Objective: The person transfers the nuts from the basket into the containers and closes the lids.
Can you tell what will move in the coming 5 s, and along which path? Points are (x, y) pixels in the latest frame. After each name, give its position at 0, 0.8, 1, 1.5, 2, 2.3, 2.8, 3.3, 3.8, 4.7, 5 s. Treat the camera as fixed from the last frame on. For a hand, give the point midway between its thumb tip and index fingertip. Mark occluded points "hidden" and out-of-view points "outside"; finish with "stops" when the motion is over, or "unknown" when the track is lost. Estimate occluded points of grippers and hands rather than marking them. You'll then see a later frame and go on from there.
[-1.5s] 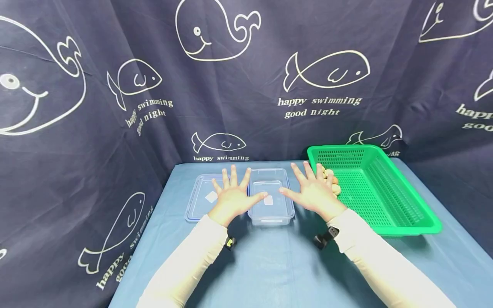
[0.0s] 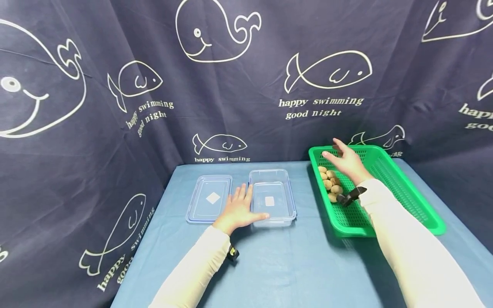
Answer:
pale walnut: (330, 175) (330, 175) (330, 175) (330, 174) (330, 173) (331, 172) (332, 163) (325, 155) (311, 154) (282, 158) (275, 162)
right hand: (334, 145) (339, 159) (338, 163) (336, 169) (335, 172) (335, 170) (336, 161) (329, 152) (314, 150) (286, 156) (278, 161)

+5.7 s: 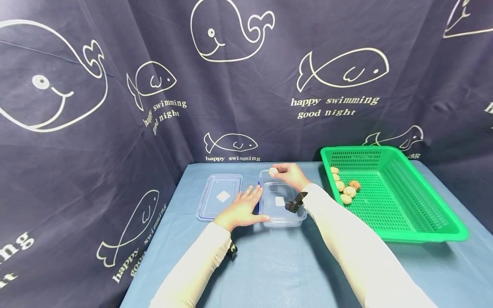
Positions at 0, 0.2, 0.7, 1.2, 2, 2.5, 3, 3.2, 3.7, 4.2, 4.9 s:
pale walnut: (273, 172) (271, 174) (268, 180) (268, 183) stops
right hand: (277, 171) (274, 173) (272, 179) (272, 182) (271, 182) (283, 163) (323, 151) (339, 151) (357, 162) (360, 176) (359, 182)

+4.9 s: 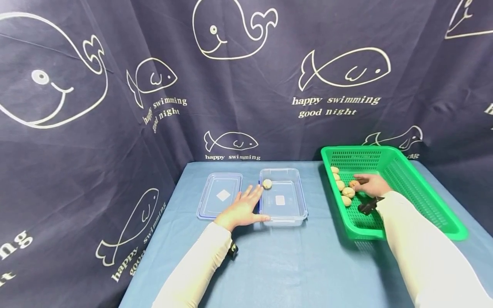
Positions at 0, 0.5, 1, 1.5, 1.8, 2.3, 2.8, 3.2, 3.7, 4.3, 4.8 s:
brown walnut: (354, 185) (355, 182) (351, 169) (338, 160) (326, 157) (310, 156) (297, 159) (285, 164) (278, 170) (275, 176) (275, 179)
right hand: (359, 182) (358, 180) (355, 167) (342, 159) (331, 156) (315, 155) (301, 159) (290, 164) (281, 169) (279, 175) (279, 178)

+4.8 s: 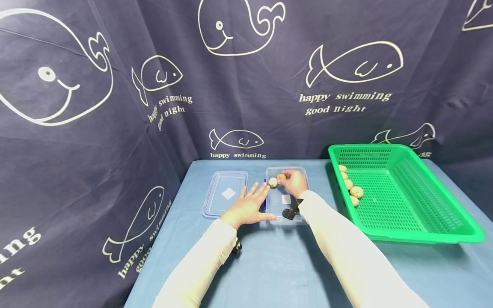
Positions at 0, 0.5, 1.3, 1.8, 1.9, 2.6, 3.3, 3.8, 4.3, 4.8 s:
right hand: (285, 177) (286, 180) (287, 180) (287, 178) (288, 175) (328, 147) (356, 168) (360, 182) (360, 191) (364, 183)

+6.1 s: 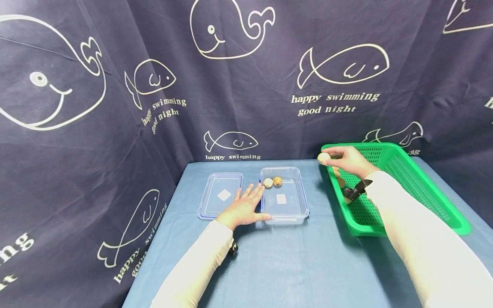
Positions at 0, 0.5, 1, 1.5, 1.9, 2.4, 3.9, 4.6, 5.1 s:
pale walnut: (324, 158) (308, 157) (298, 159) (292, 162) (290, 167) (288, 175) (288, 183) stops
right hand: (328, 156) (312, 156) (302, 157) (297, 161) (294, 166) (292, 173) (302, 155) (338, 142) (346, 149)

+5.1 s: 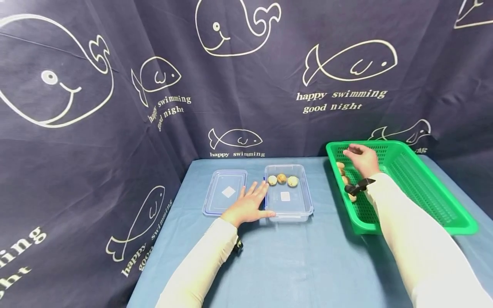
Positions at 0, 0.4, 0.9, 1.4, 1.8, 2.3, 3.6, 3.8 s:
pale walnut: (340, 165) (340, 165) (340, 165) (340, 166) (340, 167) (340, 165) (332, 148) (329, 148)
right hand: (352, 147) (352, 153) (347, 160) (344, 165) (344, 168) (345, 165) (340, 146) (336, 145)

